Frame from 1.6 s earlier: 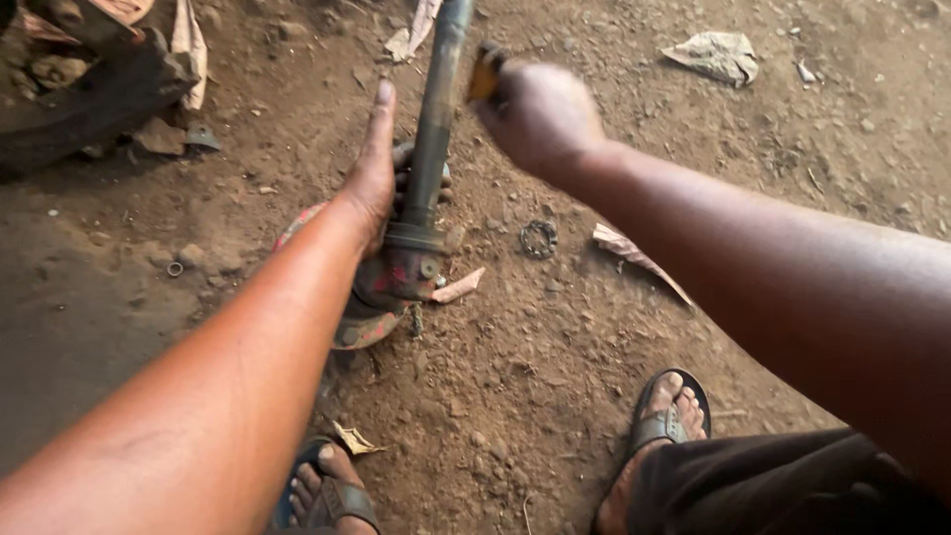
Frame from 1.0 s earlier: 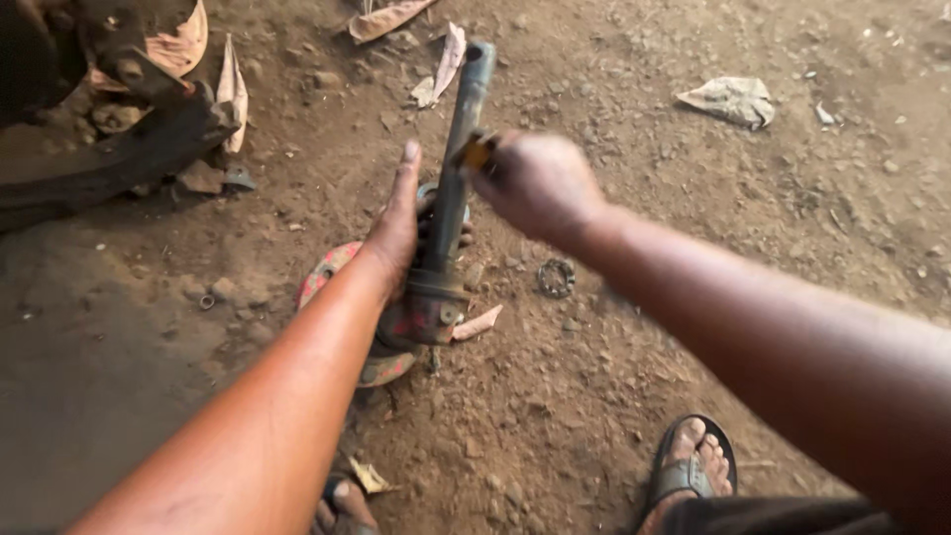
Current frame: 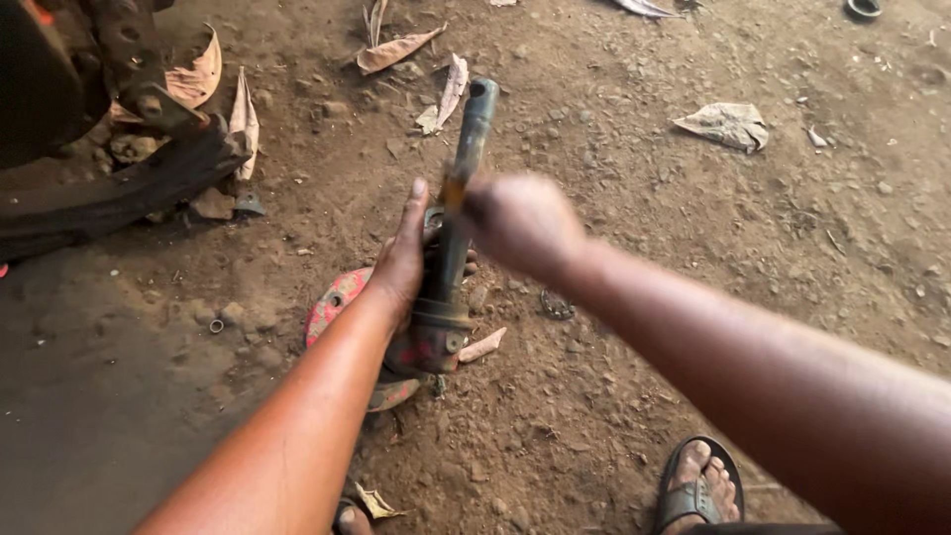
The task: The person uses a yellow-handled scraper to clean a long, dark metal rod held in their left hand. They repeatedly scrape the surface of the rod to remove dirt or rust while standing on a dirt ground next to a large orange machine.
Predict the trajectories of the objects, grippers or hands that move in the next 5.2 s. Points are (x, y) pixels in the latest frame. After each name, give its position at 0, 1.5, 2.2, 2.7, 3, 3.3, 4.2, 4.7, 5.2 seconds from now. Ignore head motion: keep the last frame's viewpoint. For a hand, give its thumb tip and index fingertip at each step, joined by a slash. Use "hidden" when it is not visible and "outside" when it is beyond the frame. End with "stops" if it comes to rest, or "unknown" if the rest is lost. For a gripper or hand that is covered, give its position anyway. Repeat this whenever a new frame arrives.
yellow-handled scraper: (456, 195) (474, 149) (479, 147) (484, 134) (490, 148) (447, 222) (466, 208) (472, 216) (464, 219)
left hand: (414, 187)/(466, 239) (426, 192)/(457, 239) (423, 194)/(458, 223) (425, 196)/(463, 243) (427, 193)/(449, 238) (422, 190)/(449, 233) (409, 175)/(468, 232) (423, 171)/(459, 207) (415, 175)/(464, 227)
right hand: (451, 215)/(470, 222) (473, 170)/(487, 167) (478, 160)/(492, 157) (472, 156)/(491, 166) (469, 180)/(491, 186) (450, 244)/(466, 242) (456, 235)/(472, 229) (467, 233)/(470, 232) (460, 236)/(471, 238)

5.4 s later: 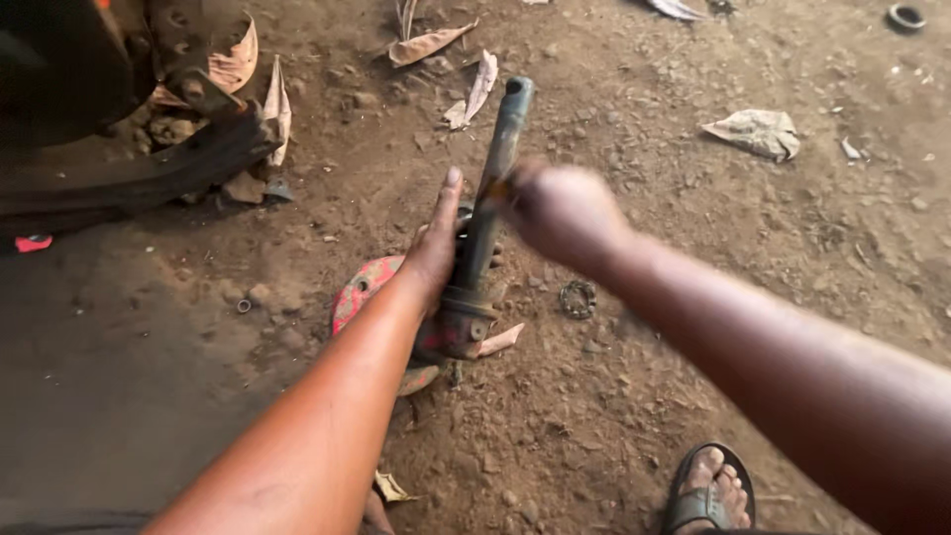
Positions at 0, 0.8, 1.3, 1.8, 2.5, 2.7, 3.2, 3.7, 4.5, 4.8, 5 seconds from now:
yellow-handled scraper: (499, 192) (512, 174) (460, 244) (529, 190) (529, 218) (488, 276) (516, 192) (490, 219) (463, 203) (465, 206) (468, 194)
left hand: (450, 178)/(487, 241) (447, 181)/(485, 234) (448, 179)/(477, 228) (447, 183)/(483, 228) (449, 181)/(485, 228) (447, 180)/(484, 226) (454, 183)/(488, 236) (474, 200)/(493, 231) (423, 180)/(491, 233) (411, 175)/(496, 223) (414, 174)/(494, 226)
right hand: (496, 201)/(523, 206) (501, 190)/(532, 200) (469, 266)/(469, 254) (516, 208)/(522, 202) (510, 236)/(503, 224) (489, 285)/(489, 277) (498, 215)/(528, 229) (477, 247)/(511, 245) (474, 224)/(490, 222) (480, 234)/(493, 232) (475, 225)/(496, 224)

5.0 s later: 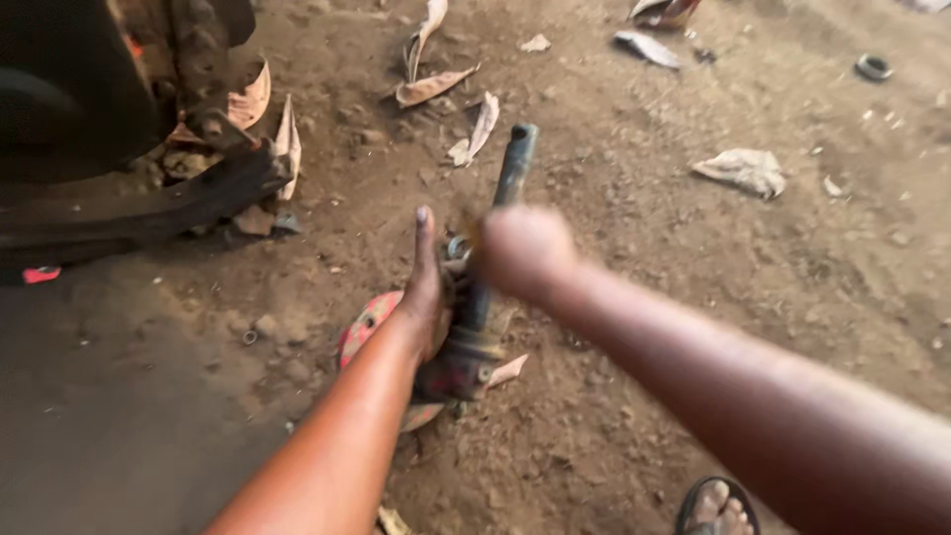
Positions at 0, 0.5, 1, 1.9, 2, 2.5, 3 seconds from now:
yellow-handled scraper: (474, 235) (511, 230) (475, 267) (510, 232) (475, 288) (491, 262) (504, 259)
left hand: (424, 216)/(497, 264) (434, 220)/(495, 273) (441, 215)/(496, 250) (449, 219)/(498, 275) (443, 220)/(501, 271) stops
right hand: (481, 264)/(500, 263) (495, 255)/(520, 256) (476, 282)/(488, 278) (496, 254)/(505, 255) (488, 294)/(486, 291) (486, 278)/(484, 272) (502, 270)/(498, 265)

